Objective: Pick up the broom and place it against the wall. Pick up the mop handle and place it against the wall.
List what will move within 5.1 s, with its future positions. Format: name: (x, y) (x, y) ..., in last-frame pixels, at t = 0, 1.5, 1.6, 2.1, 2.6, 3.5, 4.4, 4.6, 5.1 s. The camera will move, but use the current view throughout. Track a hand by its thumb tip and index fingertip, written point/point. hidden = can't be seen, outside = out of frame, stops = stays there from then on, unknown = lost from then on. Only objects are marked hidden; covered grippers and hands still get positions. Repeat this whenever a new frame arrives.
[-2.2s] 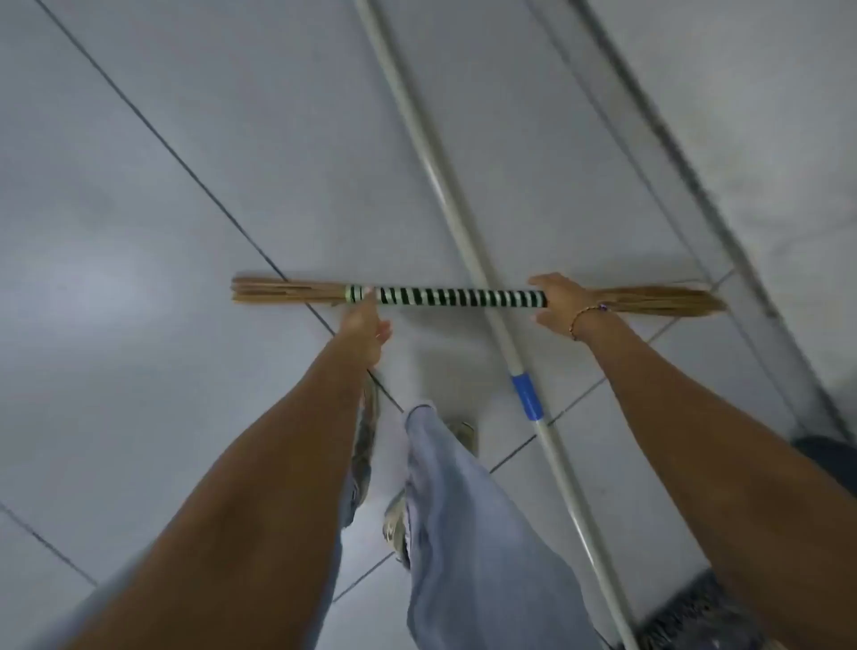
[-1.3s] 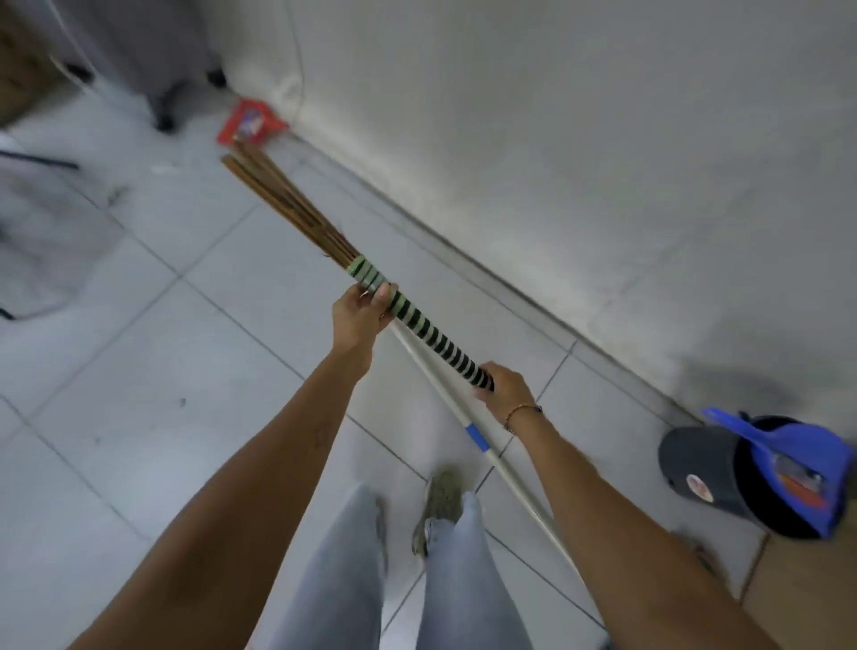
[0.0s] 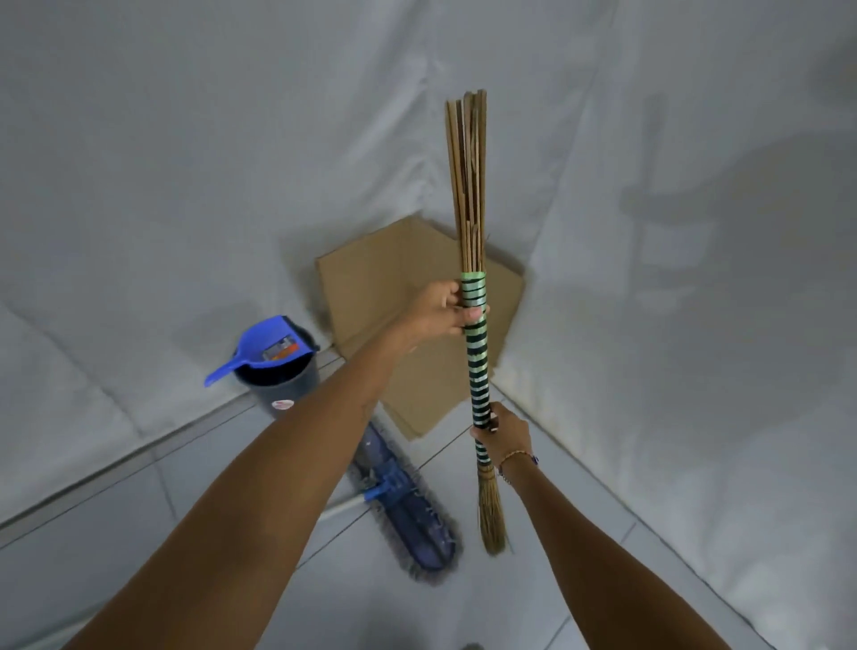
stick broom with green-black striped wrap: (479, 395) (423, 233) (421, 239) (417, 253) stops
left hand: (482, 316)/(481, 302) (428, 178)/(423, 176) (425, 185)/(421, 183) (417, 208)/(408, 208) (415, 216)/(407, 215) (496, 291)/(486, 303) (504, 521)/(495, 526) (428, 633)/(437, 640) (197, 620)/(182, 620)
right hand: (471, 431)/(480, 413) (427, 222)/(429, 224) (424, 227)/(426, 229) (418, 243)/(419, 247) (433, 233)/(430, 235) (538, 291)/(538, 300) (534, 446)/(538, 457) (485, 516)/(490, 528) (336, 530)/(336, 540)

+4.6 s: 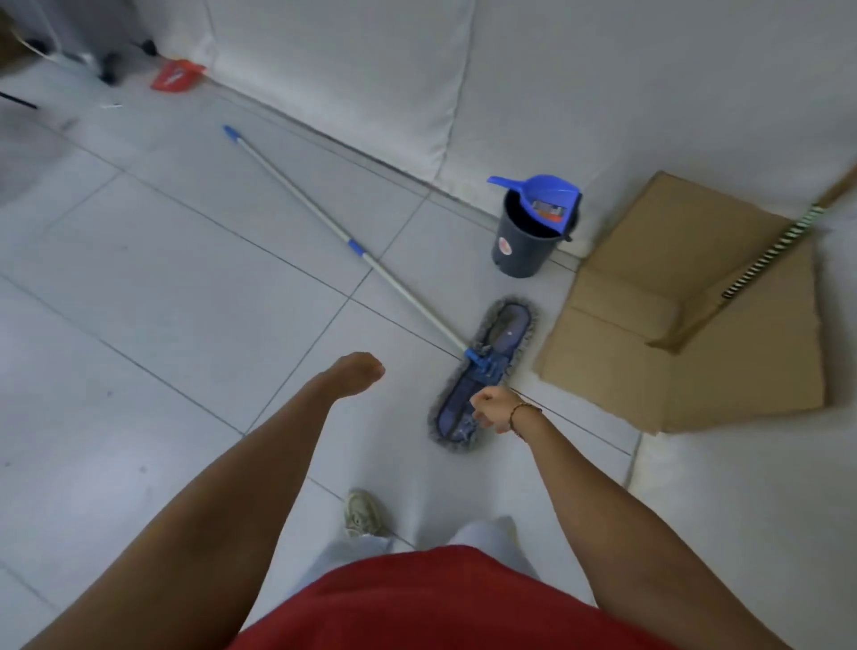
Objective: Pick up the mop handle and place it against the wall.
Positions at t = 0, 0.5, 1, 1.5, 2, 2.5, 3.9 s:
blue flat mop with white handle: (356, 248) (356, 248) (356, 248) (356, 248) (365, 202) (426, 57) (733, 107)
left hand: (378, 372)/(377, 380) (339, 229)/(337, 226) (317, 139)/(319, 148) (330, 214)/(331, 220) (341, 164)/(342, 167) outside (825, 9)/(832, 5)
right hand: (479, 400)/(472, 409) (422, 298)/(416, 303) (383, 194)/(381, 207) (374, 247)/(379, 249) (382, 230)/(385, 230) (423, 111)/(435, 113) (680, 153)/(686, 164)

